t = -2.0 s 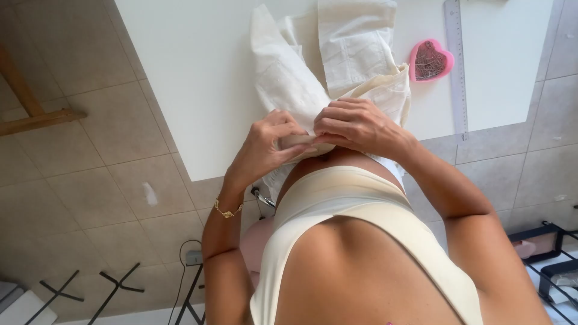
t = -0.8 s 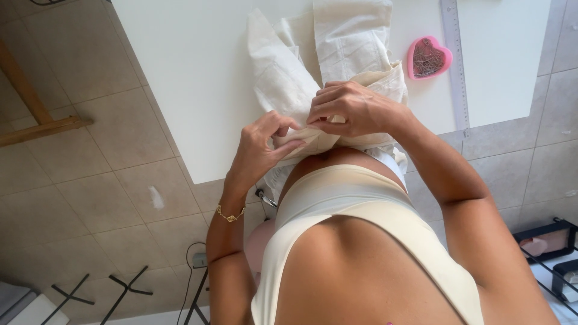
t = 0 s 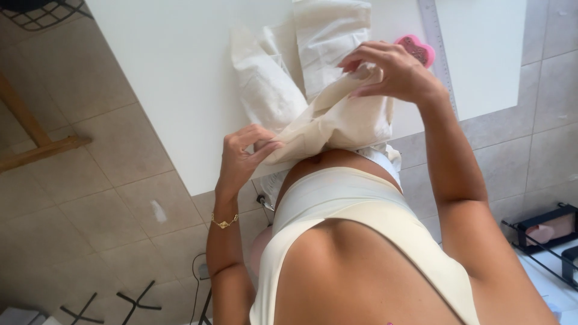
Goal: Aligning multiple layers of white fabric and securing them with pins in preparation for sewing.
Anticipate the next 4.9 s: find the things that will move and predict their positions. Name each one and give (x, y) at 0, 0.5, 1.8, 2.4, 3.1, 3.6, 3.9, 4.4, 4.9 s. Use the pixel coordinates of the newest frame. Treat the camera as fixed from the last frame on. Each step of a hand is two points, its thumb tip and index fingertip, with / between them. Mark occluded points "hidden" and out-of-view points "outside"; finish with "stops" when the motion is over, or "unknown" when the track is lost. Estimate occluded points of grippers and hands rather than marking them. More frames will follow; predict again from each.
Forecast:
left hand: (283, 144)/(278, 147) (276, 143)/(273, 146) (272, 146)/(246, 157) (240, 123)/(255, 144) (273, 136)/(269, 142) (267, 139)/(265, 142) (271, 140)/(271, 138) (277, 135)/(276, 134) (283, 138)/(287, 135)
right hand: (352, 96)/(343, 68) (372, 88)/(367, 71) (366, 88)/(370, 90) (388, 70)/(393, 82) (372, 68)/(378, 79) (453, 198)/(425, 205) (327, 188)/(327, 200) (290, 151)/(290, 147) (289, 151)/(288, 147)

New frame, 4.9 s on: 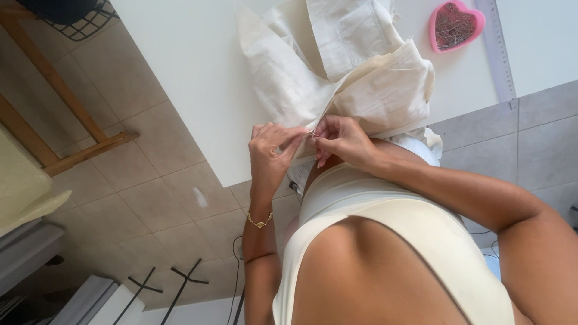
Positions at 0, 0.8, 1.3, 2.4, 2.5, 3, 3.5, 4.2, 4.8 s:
red-headed sewing pin: (312, 136) (306, 136) (306, 136) (277, 150) (275, 152) (280, 150) (285, 149) stops
left hand: (306, 134)/(310, 131) (306, 128)/(302, 128) (304, 127)/(298, 122) (285, 137)/(281, 147) (280, 136)/(276, 147) (288, 113)/(279, 110) (374, 113)/(360, 114) (372, 110)/(367, 93) (376, 108)/(366, 110)
right hand: (314, 145)/(313, 140) (312, 140)/(311, 137) (312, 140)/(310, 136) (404, 100)/(409, 90) (405, 93)/(409, 85) (398, 89)/(395, 84) (398, 100)/(396, 91) (397, 91)/(394, 85) (398, 83)/(396, 82)

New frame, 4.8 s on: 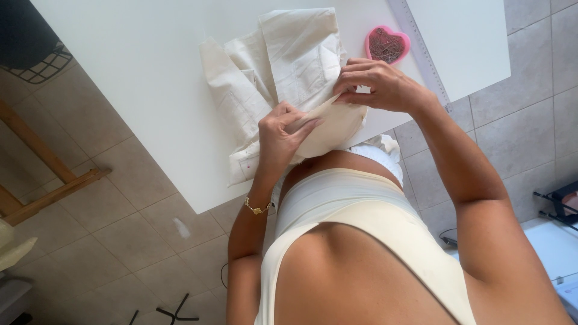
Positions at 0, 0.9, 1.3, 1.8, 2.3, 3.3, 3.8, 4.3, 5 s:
white fabric garment: (291, 95) (298, 92) (298, 93) (298, 93) (298, 92) (297, 94) (298, 95) (301, 94) (303, 94)
thin sewing pin: hidden hidden (391, 47) (391, 46) (395, 43) (330, 123) (331, 124) (330, 130) hidden
left hand: (321, 121)/(313, 123) (319, 119)/(316, 112) (321, 119)/(317, 113) (322, 119)/(319, 116) (323, 120)/(319, 114) (326, 118)/(325, 112) (329, 122)/(330, 117) (329, 123)/(325, 112) (331, 127)/(329, 112)
right hand: (339, 96)/(337, 96) (387, 52)/(395, 47) (390, 50)/(396, 44) (389, 48)/(393, 47) (396, 42)/(397, 44) (334, 128)/(341, 115) (334, 129)/(346, 120) (334, 133)/(350, 124) (347, 134)/(356, 119)

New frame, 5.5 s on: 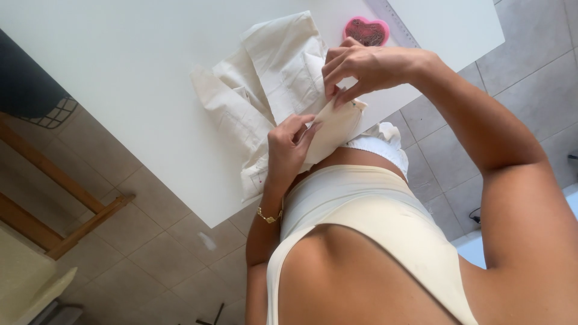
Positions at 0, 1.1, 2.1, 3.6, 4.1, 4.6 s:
white fabric garment: (284, 99) (271, 86) (267, 91) (258, 120) (249, 120) (260, 127)
left hand: (319, 123)/(316, 119) (305, 97)/(304, 93) (310, 101)/(311, 98) (253, 163)/(246, 165) (247, 162)/(251, 167) (263, 168)/(260, 163)
right hand: (336, 108)/(334, 102) (367, 44)/(372, 36) (365, 41)/(361, 37) (329, 314)/(348, 316) (275, 123)/(288, 113) (292, 112)/(304, 106)

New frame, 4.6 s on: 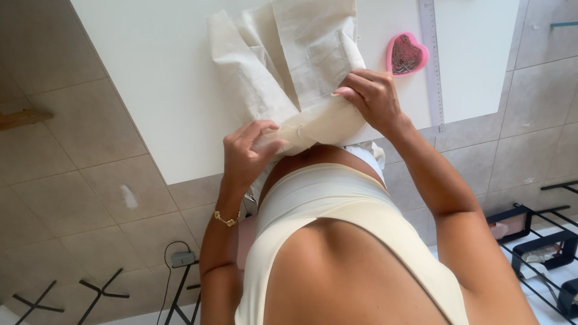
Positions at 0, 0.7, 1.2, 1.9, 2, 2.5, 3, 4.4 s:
white fabric garment: (294, 95) (298, 93) (302, 87) (303, 93) (303, 93) (308, 87) (313, 79) (320, 80)
left hand: (282, 139)/(277, 132) (283, 145)/(269, 148) (317, 147)/(294, 118) (302, 149)/(303, 146) (300, 148)/(301, 145) (315, 122)/(278, 134) (315, 122)/(313, 122) (325, 124)/(323, 119)
right hand: (336, 94)/(342, 94) (338, 124)/(345, 122) (334, 122)/(342, 117) (338, 125)/(345, 118) (342, 115)/(350, 115) (339, 73)/(355, 78) (445, 312)/outside (327, 137)/(328, 133)

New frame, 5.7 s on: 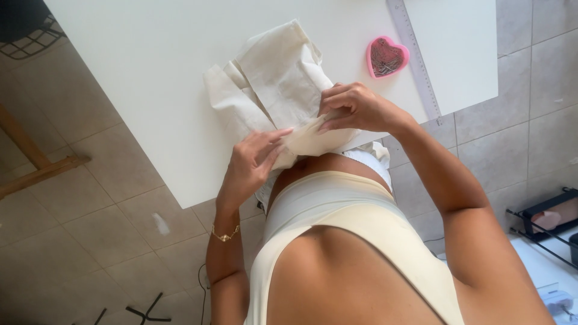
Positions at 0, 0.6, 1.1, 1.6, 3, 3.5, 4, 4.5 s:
white fabric garment: (282, 104) (288, 103) (292, 105) (291, 106) (293, 104) stops
left hand: (284, 147)/(292, 131) (309, 140)/(310, 139) (308, 138)/(309, 135) (309, 139)/(310, 132) (314, 135)/(317, 135) (315, 138)/(313, 135) (317, 142)/(316, 139) (313, 137)/(314, 134)
right hand: (321, 131)/(319, 123) (312, 130)/(311, 122) (390, 60)/(398, 57) (390, 68)/(395, 63) (326, 139)/(328, 135) (328, 144)/(329, 144) (324, 144)/(325, 144) (323, 147)/(323, 147)

